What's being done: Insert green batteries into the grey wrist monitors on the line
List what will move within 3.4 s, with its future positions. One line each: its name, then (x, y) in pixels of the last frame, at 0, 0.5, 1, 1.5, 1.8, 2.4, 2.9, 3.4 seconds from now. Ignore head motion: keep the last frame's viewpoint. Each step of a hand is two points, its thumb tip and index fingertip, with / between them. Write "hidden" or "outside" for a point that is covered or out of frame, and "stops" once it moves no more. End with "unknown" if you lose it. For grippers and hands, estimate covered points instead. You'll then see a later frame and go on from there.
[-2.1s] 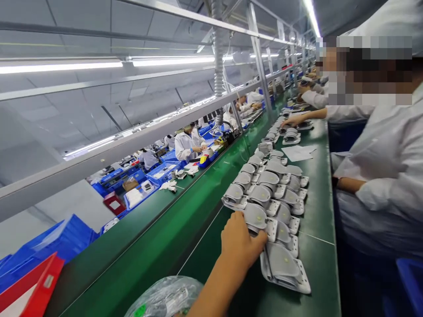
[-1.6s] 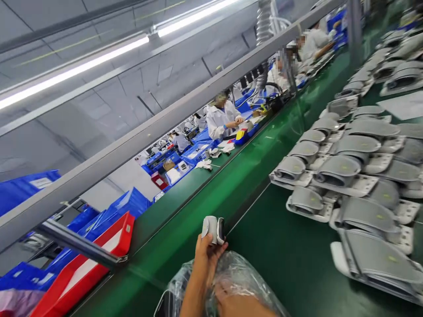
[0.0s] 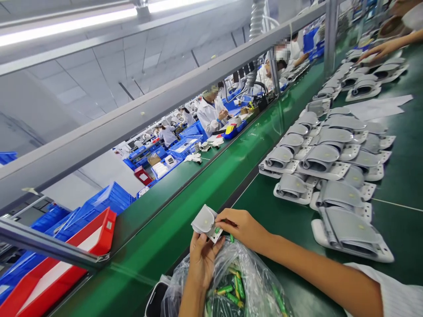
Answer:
grey wrist monitor: (207, 222) (204, 225) (205, 230) (209, 233) (204, 232) (197, 232) (203, 229) (207, 228)
green battery: (217, 230) (216, 234) (218, 233) (216, 236) (214, 237) (206, 238) (208, 237) (210, 238)
green battery: (231, 237) (232, 241) (235, 243) (231, 237) (228, 234) (220, 236) (213, 233) (214, 237)
left hand: (206, 231)/(205, 224) (213, 234)/(205, 226) (215, 238)/(205, 228) (221, 242)/(210, 229) (213, 235)/(205, 226) (204, 236)/(199, 225) (201, 239)/(198, 222) (207, 239)/(206, 221)
right hand: (216, 224)/(215, 227) (216, 228)/(213, 232) (213, 229)/(218, 227) (220, 240)/(220, 234) (217, 224)/(224, 226) (225, 235)/(221, 237) (217, 234)/(213, 235) (219, 235)/(214, 234)

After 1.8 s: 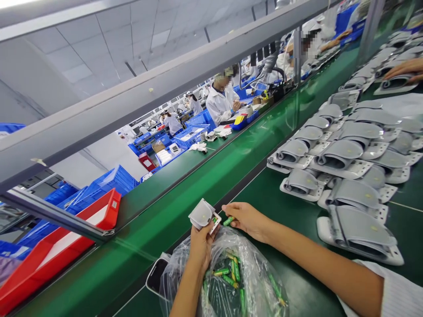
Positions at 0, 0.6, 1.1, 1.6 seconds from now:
green battery: (228, 221) (219, 223) (213, 219) (214, 223)
left hand: (213, 221)/(205, 212) (204, 221)/(200, 211) (201, 224)/(199, 208) (207, 224)/(207, 208)
right hand: (218, 211)/(225, 213) (224, 222)/(221, 223) (218, 220)/(213, 221) (219, 221)/(214, 220)

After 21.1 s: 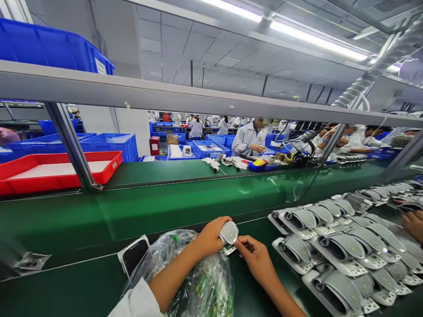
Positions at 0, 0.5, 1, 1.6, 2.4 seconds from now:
left hand: (229, 239)/(233, 222) (224, 240)/(233, 221) (222, 236)/(230, 220) stops
right hand: (235, 239)/(236, 246) (216, 261)/(217, 267) (194, 270)/(190, 268) (236, 247)/(237, 249) (228, 240)/(237, 225)

